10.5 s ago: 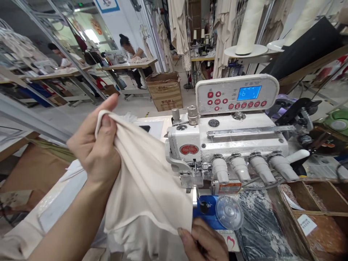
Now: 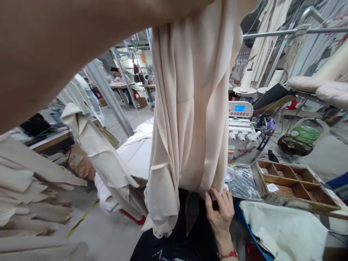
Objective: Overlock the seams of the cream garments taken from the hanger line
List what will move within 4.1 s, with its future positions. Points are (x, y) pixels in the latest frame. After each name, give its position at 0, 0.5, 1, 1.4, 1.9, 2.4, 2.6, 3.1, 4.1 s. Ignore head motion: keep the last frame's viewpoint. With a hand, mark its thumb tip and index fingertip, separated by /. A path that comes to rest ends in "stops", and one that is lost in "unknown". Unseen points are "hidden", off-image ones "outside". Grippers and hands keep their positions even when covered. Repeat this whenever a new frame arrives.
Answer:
cream garment: (188, 116) (185, 137) (182, 165) (164, 160) (165, 158) stops

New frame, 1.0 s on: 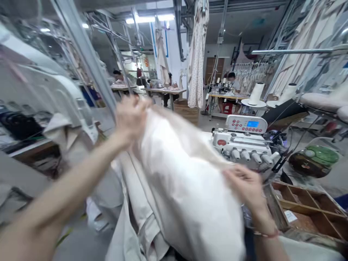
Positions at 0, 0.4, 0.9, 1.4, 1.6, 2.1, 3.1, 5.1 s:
cream garment: (182, 185) (162, 177) (163, 174) (162, 174) (164, 172) (164, 173) (164, 172) (167, 175)
left hand: (167, 124)/(167, 121) (197, 170)/(200, 155) (198, 171)/(204, 171) (199, 177)/(205, 177) (201, 175)/(205, 178) (206, 170)/(206, 174) (210, 163)/(204, 166) unknown
right hand: (216, 171)/(215, 174) (210, 178)/(208, 185) (206, 187)/(205, 192) (211, 198)/(206, 192) (206, 192)/(201, 193) (212, 192)/(210, 185) (202, 188)/(201, 200) (202, 201)/(195, 186)

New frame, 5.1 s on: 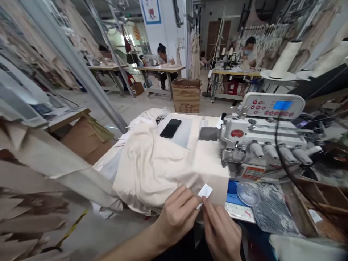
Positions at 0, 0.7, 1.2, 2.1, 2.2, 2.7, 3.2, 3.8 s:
small white label: (205, 193) (204, 206) (206, 207) (227, 171) (226, 171) (228, 169) (226, 169) hidden
right hand: (210, 209)/(202, 194) (211, 213)/(204, 217) (210, 210)/(205, 217) (232, 180)/(229, 183) (237, 179)/(233, 175) (239, 185)/(227, 172) (236, 186)/(227, 173) (227, 237)/(239, 229)

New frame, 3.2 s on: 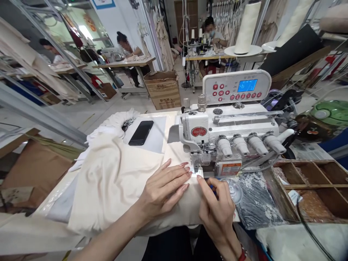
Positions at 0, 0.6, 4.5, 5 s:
cream garment: (130, 185) (135, 185) (160, 185) (159, 177)
left hand: (183, 183)/(192, 177) (160, 203)/(150, 194) (176, 121)/(174, 115) (166, 84)/(162, 79)
right hand: (210, 191)/(197, 178) (210, 248)/(220, 238) unknown

